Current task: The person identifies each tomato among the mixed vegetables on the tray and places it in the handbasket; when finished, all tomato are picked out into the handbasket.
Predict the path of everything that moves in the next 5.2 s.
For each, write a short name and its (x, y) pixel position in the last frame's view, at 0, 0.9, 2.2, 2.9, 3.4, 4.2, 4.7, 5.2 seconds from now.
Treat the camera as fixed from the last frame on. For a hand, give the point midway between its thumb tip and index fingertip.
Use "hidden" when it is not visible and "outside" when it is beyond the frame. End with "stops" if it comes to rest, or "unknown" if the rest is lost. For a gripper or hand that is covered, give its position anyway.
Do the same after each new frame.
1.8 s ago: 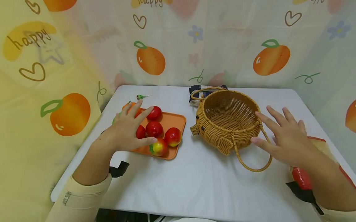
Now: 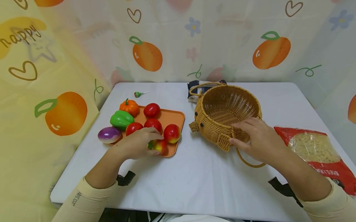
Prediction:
red-yellow tomato with green calyx: (159, 146) (164, 132) (215, 100) (219, 109) (223, 111) stops
left hand: (158, 148) (161, 133) (210, 104) (214, 108) (210, 109) (180, 125) (175, 134) (174, 135)

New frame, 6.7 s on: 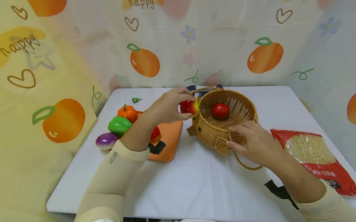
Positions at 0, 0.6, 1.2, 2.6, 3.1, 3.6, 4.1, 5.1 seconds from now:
red-yellow tomato: (190, 107) (209, 106) (211, 118) (221, 128) stops
red-yellow tomato: (155, 133) (155, 133) (155, 133) (155, 133) (154, 130) (152, 130) (152, 131) (177, 118)
left hand: (190, 109) (209, 108) (213, 114) (169, 121) (159, 128) (153, 131) (153, 132) (176, 118)

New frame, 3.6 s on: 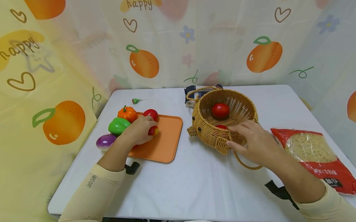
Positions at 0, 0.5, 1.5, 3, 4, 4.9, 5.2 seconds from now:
red-yellow tomato: (151, 131) (152, 132) (176, 118) (211, 110) (213, 120) stops
left hand: (153, 132) (154, 133) (176, 119) (210, 111) (201, 109) (152, 123) (143, 130)

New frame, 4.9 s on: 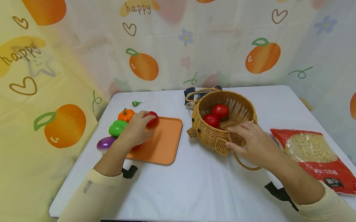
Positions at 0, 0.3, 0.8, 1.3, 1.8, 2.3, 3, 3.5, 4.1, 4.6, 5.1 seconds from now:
red tomato: (135, 145) (135, 145) (133, 141) (133, 141) (144, 139) (158, 128) (181, 109) (206, 105) (213, 114) (210, 123) (210, 123)
left hand: (152, 125) (143, 132) (138, 139) (137, 143) (146, 141) (161, 129) (184, 109) (207, 106) (215, 113) (215, 113) (197, 108)

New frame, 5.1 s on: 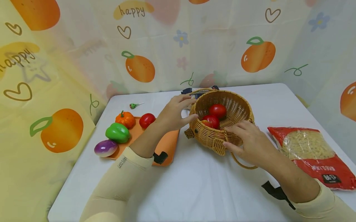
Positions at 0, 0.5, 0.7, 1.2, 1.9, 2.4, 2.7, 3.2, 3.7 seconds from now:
red tomato: (147, 121) (147, 121) (147, 121) (148, 120) (147, 120) (155, 114) (165, 109) (186, 103) (212, 106)
left hand: (193, 109) (163, 114) (155, 116) (149, 119) (148, 119) (156, 113) (164, 108) (184, 101) (210, 105)

